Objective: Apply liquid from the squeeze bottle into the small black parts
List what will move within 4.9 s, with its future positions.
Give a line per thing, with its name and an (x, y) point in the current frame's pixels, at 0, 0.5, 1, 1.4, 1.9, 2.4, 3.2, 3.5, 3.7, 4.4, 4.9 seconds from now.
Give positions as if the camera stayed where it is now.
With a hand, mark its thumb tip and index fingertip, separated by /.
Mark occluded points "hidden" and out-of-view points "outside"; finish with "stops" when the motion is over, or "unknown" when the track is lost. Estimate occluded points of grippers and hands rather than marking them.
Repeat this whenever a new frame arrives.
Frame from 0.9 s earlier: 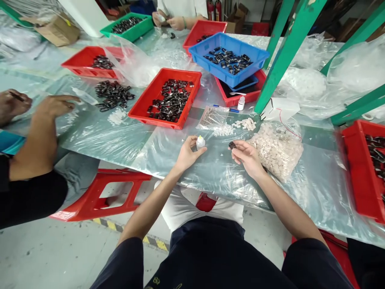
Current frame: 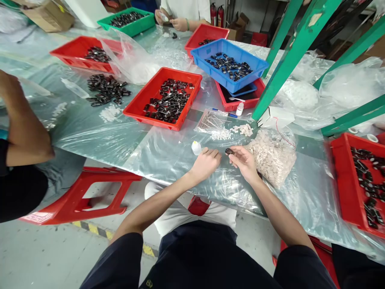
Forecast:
translucent squeeze bottle with yellow nozzle: (196, 148) (196, 148) (196, 148) (196, 148) (196, 148) (196, 148) (196, 148) (196, 149) (197, 149) (199, 163) (196, 166)
small black plastic part: (229, 151) (225, 156) (224, 157) (218, 163) (129, 144) (132, 142) stops
small black plastic part: (259, 174) (259, 174) (259, 174) (259, 174) (259, 174) (260, 178) (230, 148) (235, 151) (233, 154) (228, 164) (227, 158)
left hand: (219, 158)/(219, 161) (222, 154)/(221, 155) (222, 156)/(220, 154) (214, 166)/(213, 160) (128, 143)/(119, 144) (176, 147)/(174, 146) (185, 152)/(186, 150) (198, 156)/(193, 144) (201, 154)/(195, 144) (203, 169)/(201, 158) (203, 167)/(199, 161)
right hand: (228, 155)/(228, 150) (224, 159)/(222, 154) (224, 160)/(221, 157) (219, 167)/(215, 163) (232, 168)/(230, 167) (265, 182)/(265, 184) (223, 150)/(227, 149) (231, 151)/(231, 154) (232, 153)/(234, 161) (222, 164)/(225, 164) (224, 160)/(223, 158)

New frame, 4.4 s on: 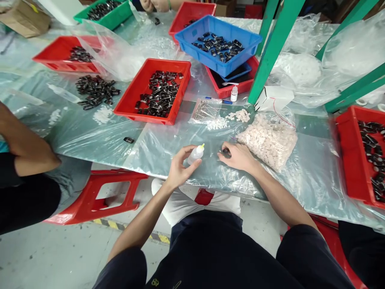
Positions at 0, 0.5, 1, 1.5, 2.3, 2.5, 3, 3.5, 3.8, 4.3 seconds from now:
translucent squeeze bottle with yellow nozzle: (196, 154) (192, 158) (190, 159) (190, 160) (190, 160) (190, 161) stops
small black plastic part: (226, 153) (222, 146) (219, 146) (219, 150) (219, 151) (218, 152) (218, 153) (216, 151) stops
left hand: (200, 160)/(197, 148) (199, 157)/(195, 152) (197, 158)/(194, 154) (198, 161)/(195, 155) (197, 162)/(195, 155) (197, 162)/(195, 156) (197, 162)/(194, 156) stops
right hand: (220, 153)/(223, 153) (220, 148)/(219, 146) (219, 149)/(215, 147) (218, 152)/(213, 150) stops

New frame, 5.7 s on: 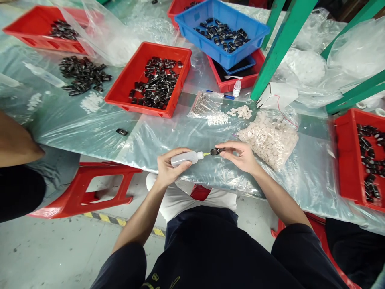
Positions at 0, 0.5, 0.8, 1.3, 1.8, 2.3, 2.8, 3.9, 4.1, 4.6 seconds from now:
translucent squeeze bottle with yellow nozzle: (185, 159) (187, 155) (195, 142) (200, 140) stops
small black plastic part: (217, 151) (217, 148) (231, 135) (232, 133) (231, 132) (231, 133) (228, 137) (226, 141) (227, 141) (224, 143)
left hand: (193, 161)/(190, 154) (192, 156)/(192, 150) (201, 147)/(194, 138) (206, 145)/(198, 134) (221, 151)/(223, 145) (219, 148)/(219, 151) (218, 145)/(220, 145) (220, 146)/(221, 142) (219, 145)/(218, 140) (222, 145)/(220, 144)
right hand: (218, 153)/(213, 148) (220, 150)/(217, 145) (231, 139)/(231, 133) (232, 137)/(234, 133) (233, 136)/(235, 131) (236, 138)/(235, 133) (229, 141)/(231, 137) (227, 145)/(228, 140) (228, 144)/(228, 140) (227, 146)/(225, 141)

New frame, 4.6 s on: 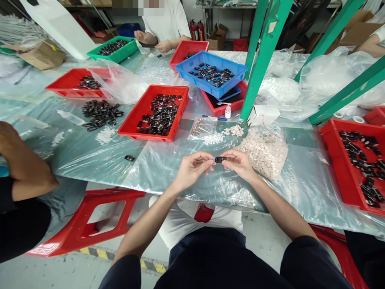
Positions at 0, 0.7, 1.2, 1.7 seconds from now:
small black plastic part: (220, 160) (219, 164) (217, 169) (125, 164)
left hand: (216, 162)/(215, 161) (216, 164)/(214, 159) (214, 174)/(214, 171) (119, 170)/(115, 168)
right hand: (221, 162)/(220, 158) (220, 166)/(218, 162) (216, 170)/(215, 166) (212, 171)/(211, 170)

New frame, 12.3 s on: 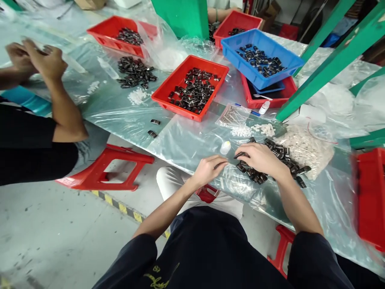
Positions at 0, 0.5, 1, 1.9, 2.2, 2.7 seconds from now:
translucent squeeze bottle with yellow nozzle: (226, 148) (226, 146) (214, 146) (204, 156) (203, 157) (202, 160)
small black plastic part: (241, 155) (243, 143) (242, 143) (240, 148) (239, 150) (236, 157)
left hand: (227, 163)/(229, 163) (228, 153)/(224, 143) (217, 151)/(214, 138) (209, 157)/(208, 150) (212, 158)/(208, 151) (212, 161)/(207, 155)
right hand: (239, 156)/(235, 158) (238, 146)/(239, 145) (237, 145)/(233, 144) (238, 150)/(230, 149) (238, 152)/(229, 151) (235, 160)/(227, 158)

